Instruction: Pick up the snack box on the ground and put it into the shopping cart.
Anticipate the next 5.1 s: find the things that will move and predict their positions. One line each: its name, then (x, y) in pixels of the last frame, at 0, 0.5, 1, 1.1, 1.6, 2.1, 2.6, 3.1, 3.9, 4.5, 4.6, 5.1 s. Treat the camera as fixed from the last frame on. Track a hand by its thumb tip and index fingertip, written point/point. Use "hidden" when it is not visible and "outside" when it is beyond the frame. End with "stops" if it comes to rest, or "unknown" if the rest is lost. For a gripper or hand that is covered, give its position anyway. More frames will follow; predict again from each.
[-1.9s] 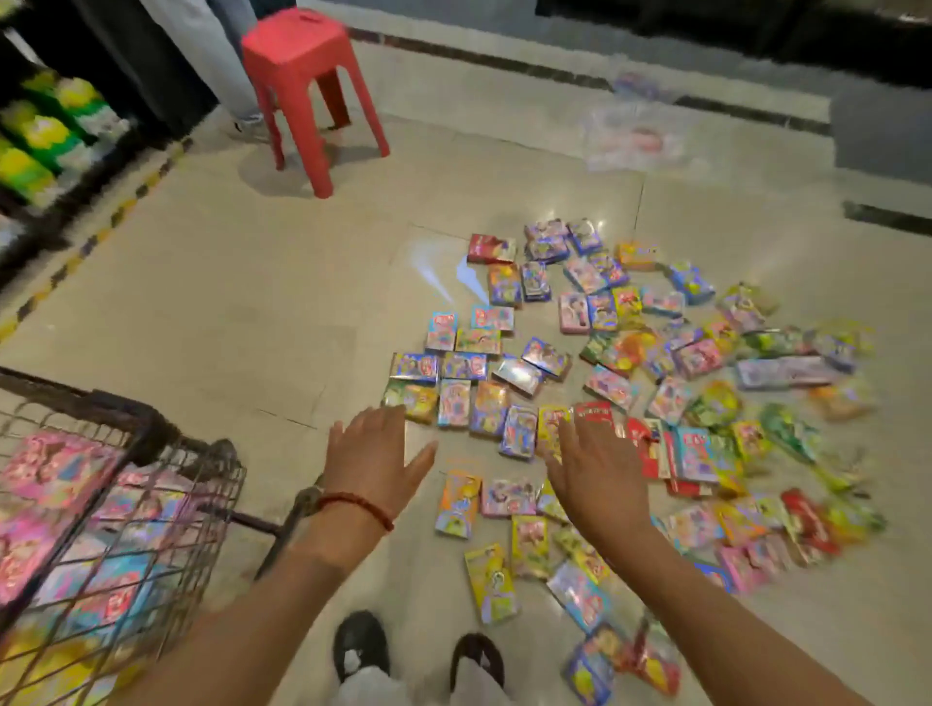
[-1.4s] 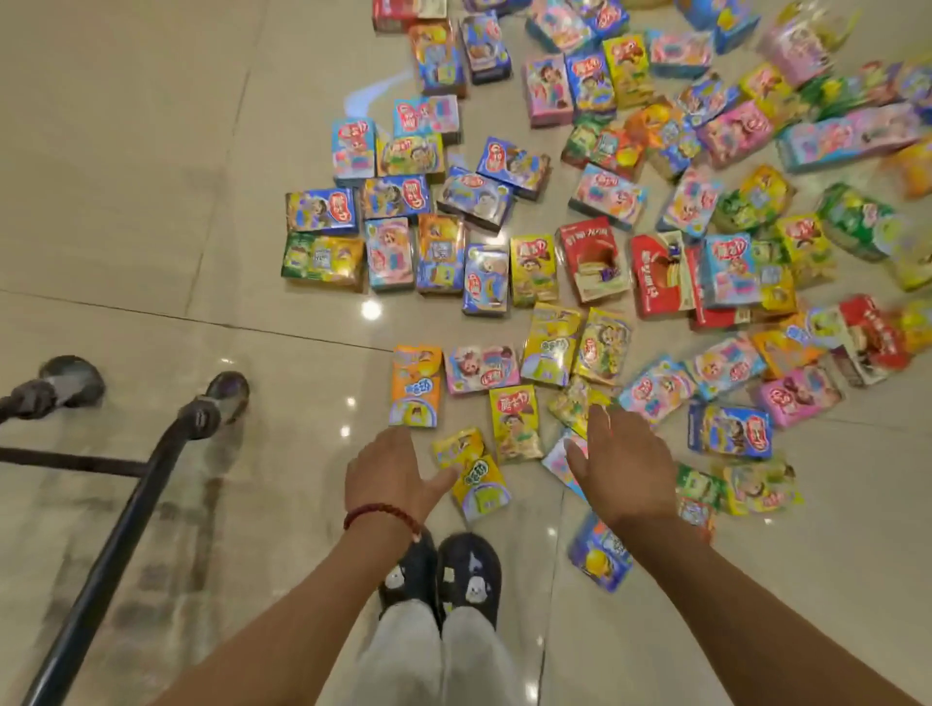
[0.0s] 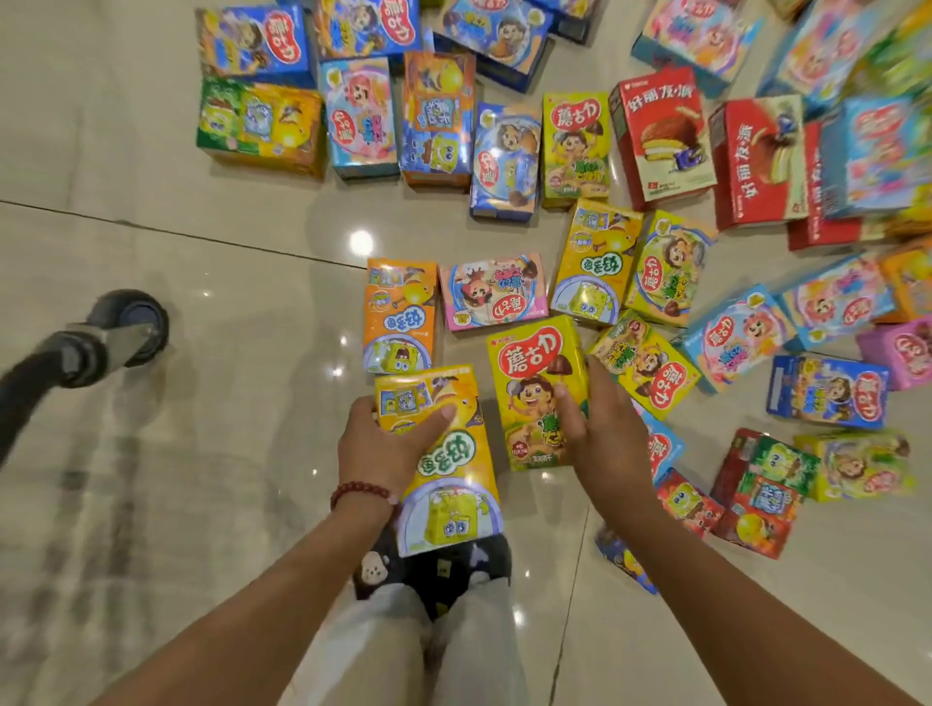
yellow SpongeBob snack box: (438, 459) hidden hidden hidden hidden hidden outside outside outside stops

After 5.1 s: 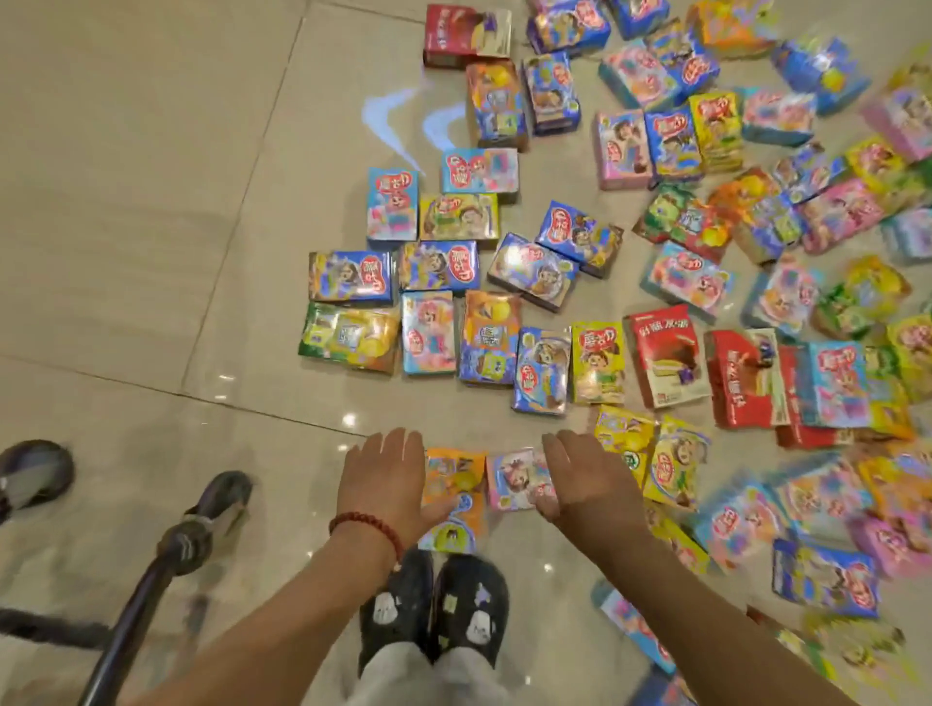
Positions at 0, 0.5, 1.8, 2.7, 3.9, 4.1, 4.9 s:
orange SpongeBob snack box: (454, 499) (456, 500) hidden hidden hidden outside hidden
left hand: (461, 492)/(417, 425) (478, 522)/(428, 470) unknown

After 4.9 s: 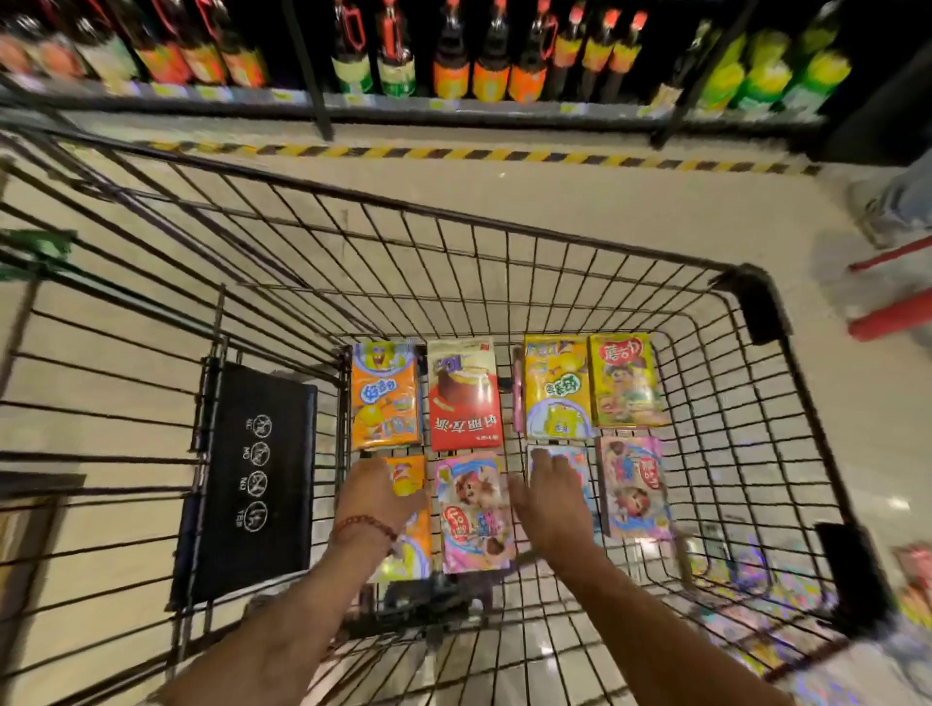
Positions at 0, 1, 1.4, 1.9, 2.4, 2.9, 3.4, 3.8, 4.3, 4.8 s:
green and orange SpongeBob snack box: (703, 567) (703, 567) (703, 567) (703, 567) (703, 567) (700, 573) (680, 580) (745, 611) outside outside
light blue and pink biscuit box: (727, 622) (727, 622) (727, 622) (727, 622) (727, 622) (728, 616) (729, 616) (809, 673) outside outside
left hand: (429, 492)/(390, 472) outside outside outside/(861, 656) (735, 596)/(749, 566) (678, 572)/(698, 544) (679, 593)/(676, 560) (754, 612)/(737, 603) outside outside
right hand: (514, 465)/(534, 451) outside outside outside (769, 650)/(780, 654) (717, 606)/(739, 637) (727, 619)/(747, 630) (823, 674)/(820, 677) outside outside

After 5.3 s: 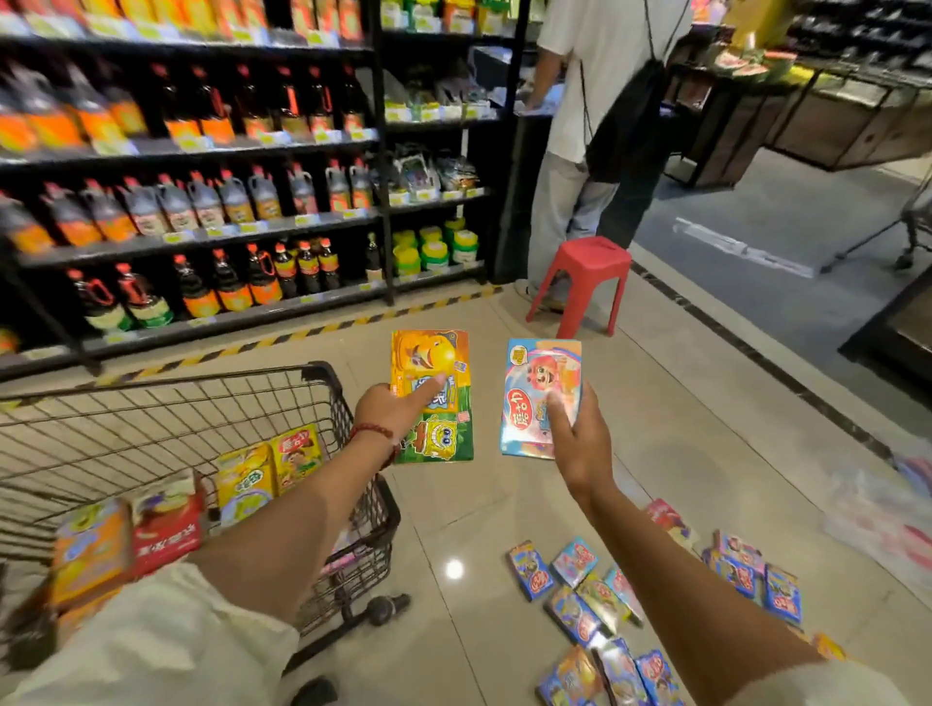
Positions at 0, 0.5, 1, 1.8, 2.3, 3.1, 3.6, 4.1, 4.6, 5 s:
green and orange SpongeBob snack box: (433, 395) (134, 467) (143, 513) (266, 561) stops
light blue and pink biscuit box: (540, 397) (281, 415) (262, 477) (313, 526) (324, 533) (323, 525) stops
left hand: (440, 373)/(423, 406) (152, 437)/(131, 487) (156, 480)/(140, 532) (273, 539)/(256, 570) (273, 546)/(228, 566) (283, 394)/(277, 341) (511, 435)/(516, 385) (611, 529)/(612, 488) (557, 585)/(567, 553) (530, 579)/(551, 553)
right hand: (549, 393)/(557, 382) (286, 408)/(297, 400) (263, 470)/(278, 466) (315, 513)/(325, 517) (329, 537)/(357, 514) (344, 400)/(353, 374) (557, 516)/(572, 484) (652, 618)/(679, 597) (586, 650)/(606, 637) (576, 622)/(591, 608)

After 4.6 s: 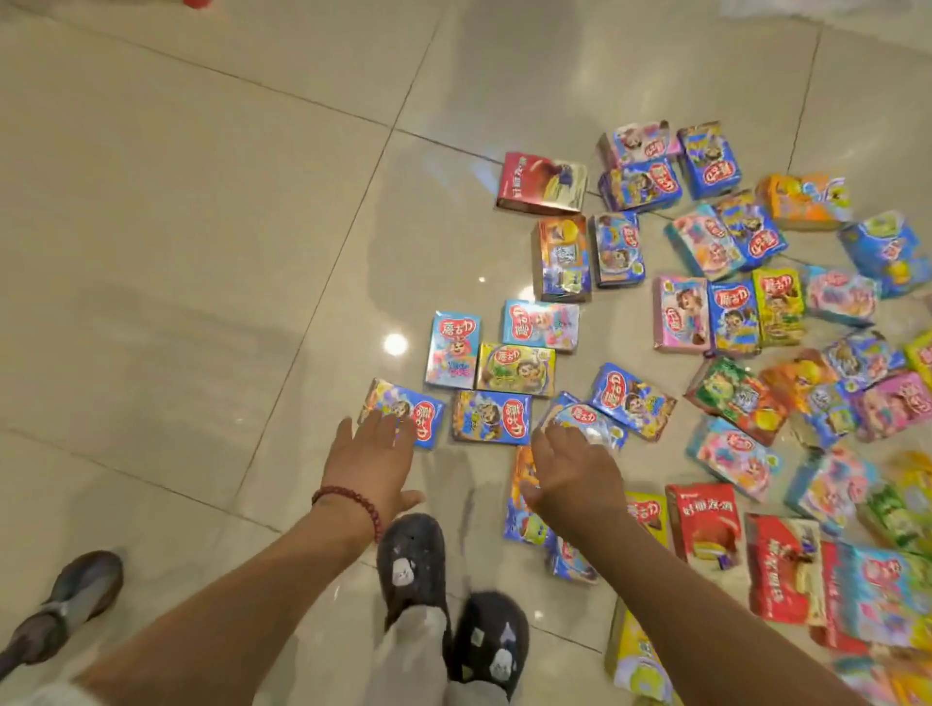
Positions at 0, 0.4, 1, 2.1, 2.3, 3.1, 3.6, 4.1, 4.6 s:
dark blue mushroom biscuit box: (403, 413) (403, 413) (410, 427) outside hidden hidden hidden hidden hidden
dark blue mushroom biscuit box: (492, 416) (492, 416) (480, 429) (301, 269) hidden hidden hidden hidden hidden
left hand: (428, 483)/(412, 405) (409, 433)/(412, 372) (405, 445)/(400, 402) (96, 347)/(51, 367) unknown
right hand: (533, 528)/(549, 472) (500, 428)/(507, 391) (501, 463)/(509, 415) (398, 269)/(446, 213) unknown

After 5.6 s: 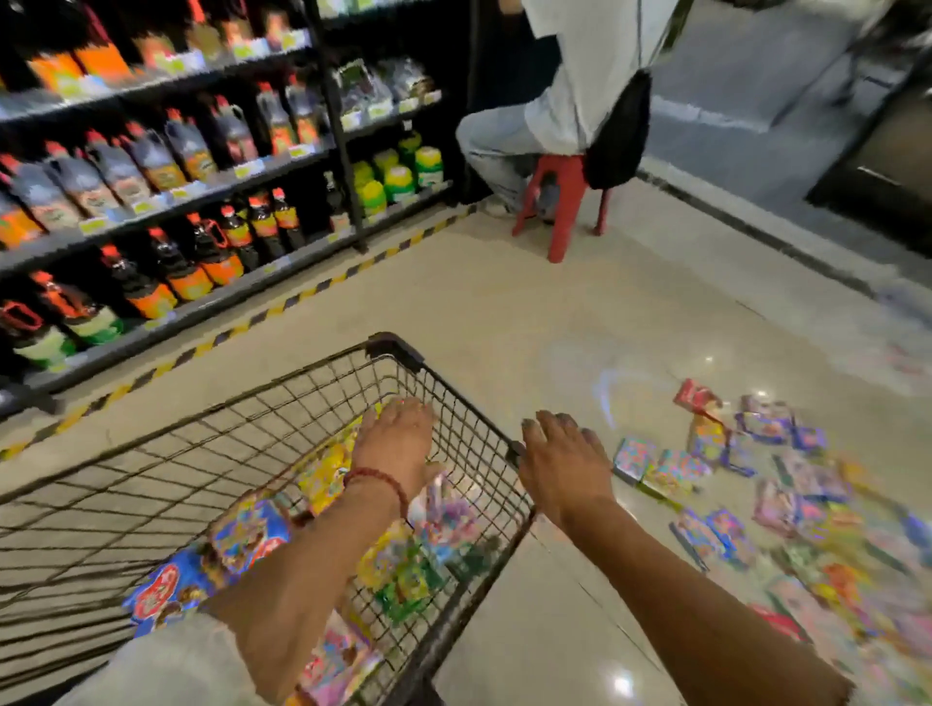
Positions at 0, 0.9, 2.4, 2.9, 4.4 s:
yellow-green mushroom biscuit box: hidden outside outside outside (246, 676)
light blue mushroom biscuit box: hidden outside outside outside (450, 509)
left hand: (444, 453)/(431, 389) outside/(777, 693) outside outside/(711, 700) (270, 631)/(248, 630)
right hand: (522, 449)/(527, 419) outside outside outside (466, 515)/(476, 518)

